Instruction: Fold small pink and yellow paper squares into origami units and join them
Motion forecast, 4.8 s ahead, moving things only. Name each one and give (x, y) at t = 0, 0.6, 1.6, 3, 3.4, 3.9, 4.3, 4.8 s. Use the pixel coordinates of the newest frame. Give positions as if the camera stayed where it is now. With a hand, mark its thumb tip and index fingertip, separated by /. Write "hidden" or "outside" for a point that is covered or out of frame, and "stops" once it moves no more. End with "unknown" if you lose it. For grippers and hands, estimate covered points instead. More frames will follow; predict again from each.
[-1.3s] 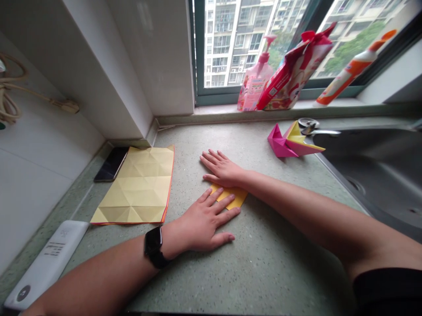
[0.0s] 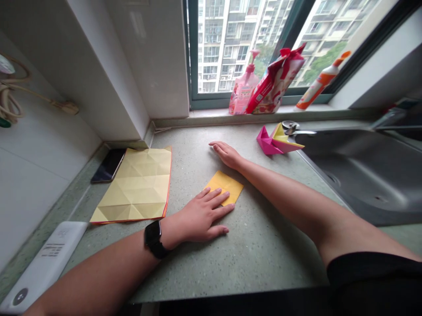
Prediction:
left hand: (229, 233)/(234, 208) (221, 208)/(225, 206) (211, 197)/(214, 197) (214, 200)/(224, 197) (216, 205)/(225, 198) (218, 202)/(223, 200) (216, 204)/(222, 201) (215, 205)/(225, 198)
right hand: (212, 145)/(206, 146) (230, 188)/(223, 188) (228, 195)/(223, 196) (229, 185)/(220, 186) (227, 184)/(221, 178) (220, 191)/(216, 177) (228, 189)/(225, 169) (234, 186)/(228, 170)

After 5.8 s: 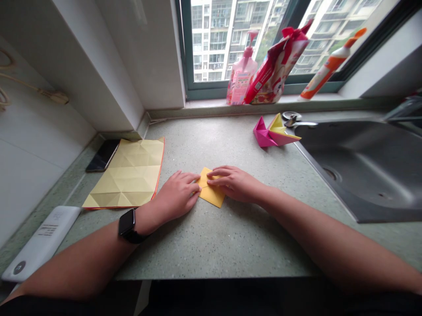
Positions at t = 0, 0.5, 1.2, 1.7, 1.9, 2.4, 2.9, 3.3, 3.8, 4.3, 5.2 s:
golden yellow origami paper: (212, 188) (209, 187) (212, 186) (211, 182) (211, 181) (212, 175) (211, 170) (215, 169) (216, 193) (208, 181) (207, 182)
left hand: (199, 193)/(200, 195) (191, 195)/(188, 202) (205, 194)/(207, 191) (202, 191)/(206, 190) (196, 187)/(204, 183) (196, 179)/(200, 178) (195, 172)/(192, 176) (198, 183)/(201, 175) (206, 198)/(210, 199) (194, 186)/(199, 188) (204, 188)/(201, 194)
right hand: (219, 185)/(205, 187) (217, 185)/(205, 187) (215, 184)/(205, 183) (214, 189)/(205, 181) (216, 203)/(204, 178) (221, 174)/(213, 174) (216, 181)/(212, 172) (229, 158)/(229, 160) (219, 170)/(216, 168) (212, 196)/(206, 184) (217, 184)/(213, 189)

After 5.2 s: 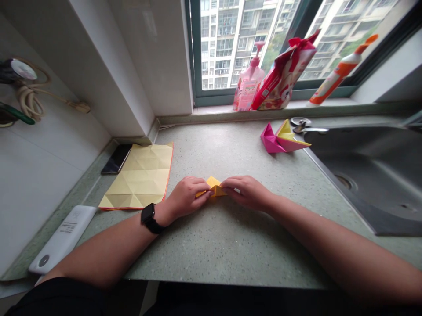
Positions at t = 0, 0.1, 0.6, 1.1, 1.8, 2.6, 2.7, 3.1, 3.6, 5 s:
left hand: (212, 192)/(209, 198) (212, 191)/(208, 196) (212, 190)/(208, 197) (209, 188)/(211, 179) (213, 199)/(221, 194) (215, 205)/(222, 193) (215, 206)/(221, 194) (216, 206)/(222, 194) (219, 204)/(226, 192) (211, 202)/(206, 196)
right hand: (225, 189)/(221, 193) (225, 189)/(221, 193) (224, 189)/(223, 195) (221, 185)/(217, 185) (225, 174)/(220, 174) (227, 196)/(227, 198) (228, 194)/(231, 198) (237, 189)/(244, 196) (223, 190)/(219, 192) (225, 190)/(220, 193)

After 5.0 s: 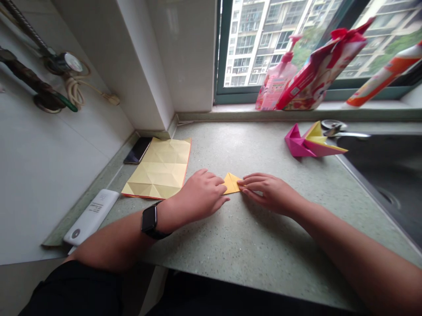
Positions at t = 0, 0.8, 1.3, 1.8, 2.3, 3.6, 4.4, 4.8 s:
left hand: (229, 201)/(223, 194) (227, 201)/(223, 201) (226, 198)/(217, 202) (226, 196)/(223, 191) (217, 186)/(221, 185) (229, 185)/(234, 174) (230, 192)/(234, 183) (226, 195)/(238, 188)
right hand: (243, 190)/(237, 193) (248, 192)/(245, 197) (253, 184)/(255, 191) (243, 187)/(235, 180) (239, 194)/(232, 175) (244, 183)/(234, 176) (242, 186)/(236, 181) (240, 187)/(235, 183)

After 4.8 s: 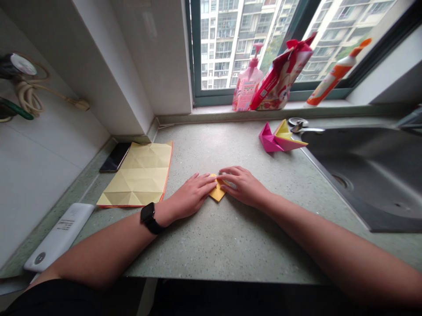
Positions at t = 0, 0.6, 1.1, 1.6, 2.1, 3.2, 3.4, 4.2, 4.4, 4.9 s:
golden yellow origami paper: (216, 189) (217, 188) (216, 188) (216, 188) (216, 188) (216, 186) (218, 187) (216, 184) (216, 182) (224, 171)
left hand: (208, 194)/(219, 187) (212, 208)/(220, 193) (213, 210)/(218, 199) (212, 214)/(217, 204) (217, 197)/(215, 181) (215, 199)/(213, 180) (211, 189)/(211, 184) (214, 190)/(215, 191) (213, 190)/(213, 191) (199, 177)/(199, 178)
right hand: (221, 185)/(216, 182) (221, 187)/(216, 183) (218, 188)/(215, 184) (219, 194)/(214, 182) (218, 197)/(214, 179) (224, 182)/(215, 170) (225, 180)/(217, 173) (219, 189)/(218, 191) (219, 189)/(219, 192) (245, 157)/(243, 159)

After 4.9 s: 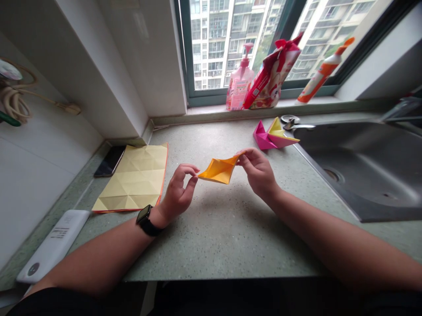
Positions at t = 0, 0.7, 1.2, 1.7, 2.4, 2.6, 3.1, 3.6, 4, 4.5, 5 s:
golden yellow origami paper: (219, 170) (220, 165) (210, 176) (213, 176) (212, 187) (212, 186) (212, 186) (214, 183) stops
left hand: (195, 178)/(195, 178) (205, 187)/(203, 172) (204, 186)/(205, 183) (201, 184)/(202, 179) (213, 198)/(216, 182) (214, 200)/(215, 181) (213, 201)/(216, 181) (214, 205)/(224, 192) (214, 206)/(223, 190) (215, 206)/(223, 191) (210, 225)/(220, 203)
right hand: (239, 156)/(237, 157) (244, 154)/(243, 156) (233, 172)/(231, 174) (219, 178)/(220, 171) (219, 175)/(216, 172) (218, 180)/(216, 178) (214, 196)/(214, 177) (219, 181)/(213, 174) (213, 172)/(207, 163) stops

